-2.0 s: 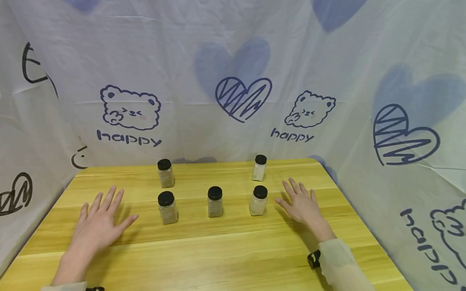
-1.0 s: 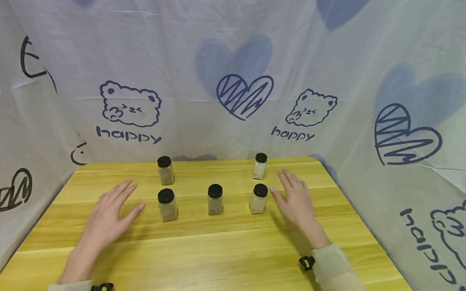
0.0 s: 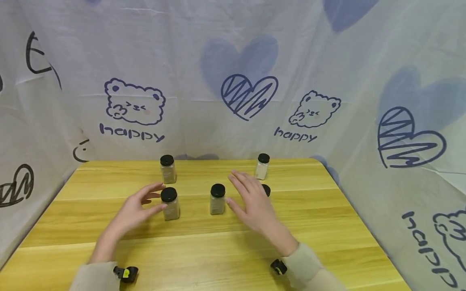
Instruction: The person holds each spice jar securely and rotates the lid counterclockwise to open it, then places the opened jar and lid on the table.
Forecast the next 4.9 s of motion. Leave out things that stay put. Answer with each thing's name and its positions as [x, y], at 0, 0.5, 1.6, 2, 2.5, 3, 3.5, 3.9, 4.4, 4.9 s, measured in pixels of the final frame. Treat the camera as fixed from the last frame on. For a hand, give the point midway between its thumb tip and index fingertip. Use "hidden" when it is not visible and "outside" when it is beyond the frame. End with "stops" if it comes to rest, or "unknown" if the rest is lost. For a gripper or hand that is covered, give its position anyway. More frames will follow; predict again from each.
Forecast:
right hand: [226, 184] [201, 190] [173, 192] [170, 192] stops

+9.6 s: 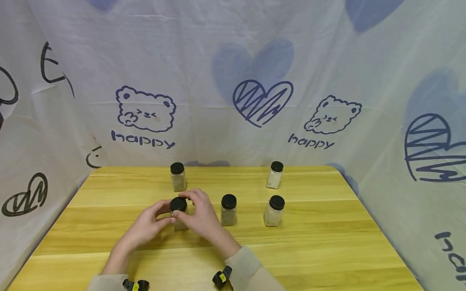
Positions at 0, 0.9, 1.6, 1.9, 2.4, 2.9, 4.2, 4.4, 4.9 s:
black round jar lid: [178, 204] [178, 204] [178, 204] [178, 204] [178, 203] [178, 204] [183, 200] [184, 200] [189, 205]

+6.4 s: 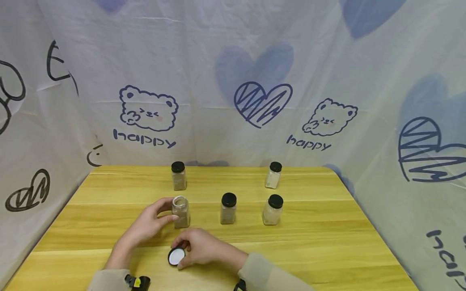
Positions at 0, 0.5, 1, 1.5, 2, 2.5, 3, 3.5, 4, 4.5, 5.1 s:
left hand: [179, 204] [180, 203] [177, 195] [192, 183] [220, 189] [225, 198] stops
right hand: [177, 252] [178, 250] [196, 221] [227, 192] [230, 190] [227, 194] stops

